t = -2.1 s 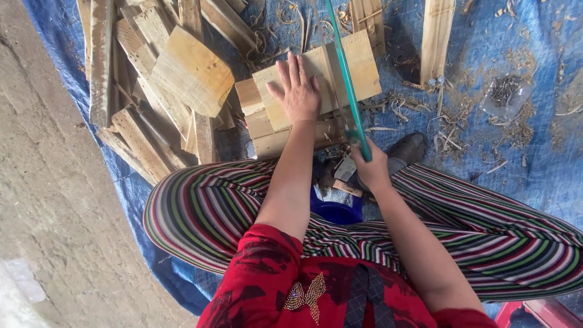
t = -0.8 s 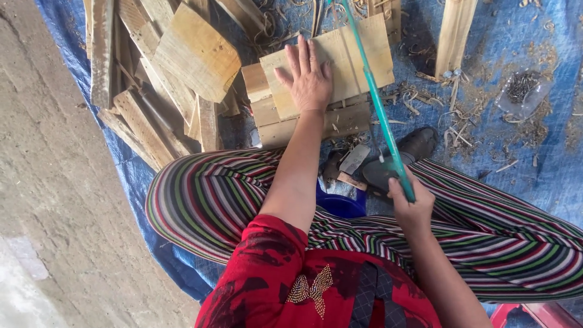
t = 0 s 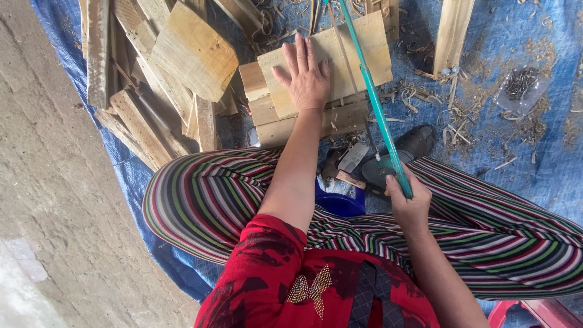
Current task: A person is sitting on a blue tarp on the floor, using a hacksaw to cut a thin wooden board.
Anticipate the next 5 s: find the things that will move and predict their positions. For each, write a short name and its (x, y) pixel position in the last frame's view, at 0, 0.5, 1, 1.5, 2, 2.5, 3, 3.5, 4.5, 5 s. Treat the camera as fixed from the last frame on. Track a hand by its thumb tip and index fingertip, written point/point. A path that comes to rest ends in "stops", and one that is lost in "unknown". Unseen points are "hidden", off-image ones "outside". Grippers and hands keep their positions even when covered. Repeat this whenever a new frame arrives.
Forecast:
teal hacksaw: (372, 92) (370, 94) (349, 53) (355, 87) (344, 66) (360, 64) (356, 66) (361, 67) (360, 73) (355, 34)
right hand: (389, 179)/(396, 161) (387, 180)/(393, 162) (359, 127)/(366, 110) (365, 170)/(369, 153) (362, 150)/(368, 132) (375, 148)/(371, 139) (373, 146)/(379, 133) (374, 147)/(377, 134) (377, 154)/(382, 143) (368, 114)/(372, 107)

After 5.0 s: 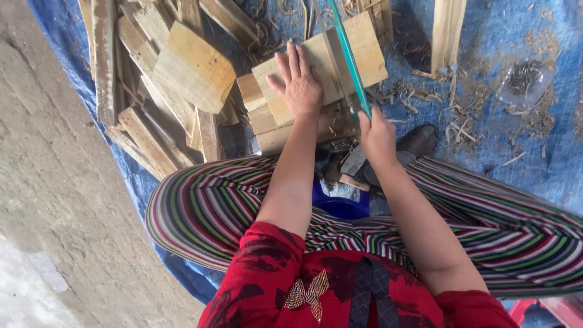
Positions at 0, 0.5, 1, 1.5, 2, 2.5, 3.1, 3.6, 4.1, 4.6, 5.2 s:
teal hacksaw: (343, 38) (341, 47) (350, 72) (342, 43) (332, 39) (347, 71) (341, 63) (320, 28) (348, 88) (328, 24) (333, 35)
right hand: (362, 116)/(366, 109) (361, 121)/(367, 112) (372, 151)/(379, 142) (362, 122)/(368, 115) (355, 113)/(360, 109) (371, 149)/(375, 143) (373, 143)/(382, 139) (347, 107)/(354, 102) (373, 167)/(379, 158) (349, 99)/(356, 94) (353, 111)/(360, 110)

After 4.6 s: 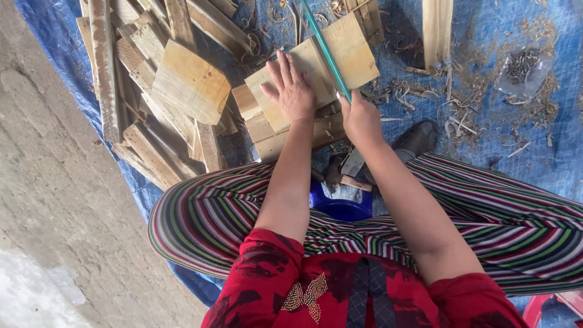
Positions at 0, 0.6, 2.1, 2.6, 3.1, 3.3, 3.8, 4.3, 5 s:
teal hacksaw: (315, 29) (321, 40) (407, 90) (470, 114) (441, 129) (441, 127) (447, 117) (395, 115) (358, 102)
thin rectangular wooden board: (312, 72) (312, 72) (314, 69) (319, 74) (328, 78) (329, 81) (327, 80) (323, 88) (322, 90)
left hand: (304, 75)/(287, 56) (302, 78)/(289, 55) (304, 65)/(287, 45) (306, 77)/(297, 61) (319, 80)/(318, 70) (321, 88)/(320, 76) (324, 84)/(317, 74) (319, 81)/(311, 63) (323, 80)/(311, 57)
right hand: (342, 100)/(348, 95) (347, 113)/(354, 111) (418, 182)/(411, 170) (445, 196)/(436, 186) (425, 201)/(418, 190) (424, 201)/(417, 189) (426, 207)/(418, 194) (403, 205)/(400, 190) (374, 179)/(374, 166)

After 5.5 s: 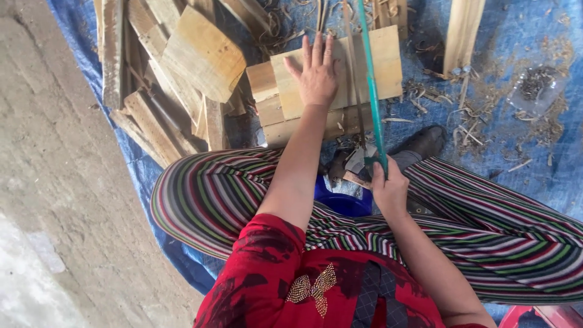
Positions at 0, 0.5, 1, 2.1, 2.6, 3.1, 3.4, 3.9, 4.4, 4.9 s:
teal hacksaw: (371, 80) (371, 79) (368, 51) (363, 65) (358, 72) (362, 70) (363, 72) (360, 40) (366, 71) (363, 58)
right hand: (377, 166)/(381, 154) (375, 163)/(377, 152) (368, 130)/(373, 120) (364, 150)/(371, 143) (365, 151)/(372, 144) (368, 150)/(376, 143) (369, 149)/(377, 143) (366, 120)/(371, 120) (370, 158)/(376, 150) (368, 139)/(371, 137)

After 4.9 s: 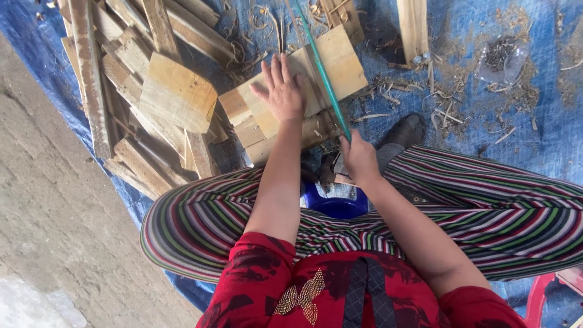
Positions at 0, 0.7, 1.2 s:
teal hacksaw: (319, 66) (326, 89) (323, 80)
right hand: (343, 139)/(346, 137) (363, 168)/(368, 161) (350, 151)/(356, 148)

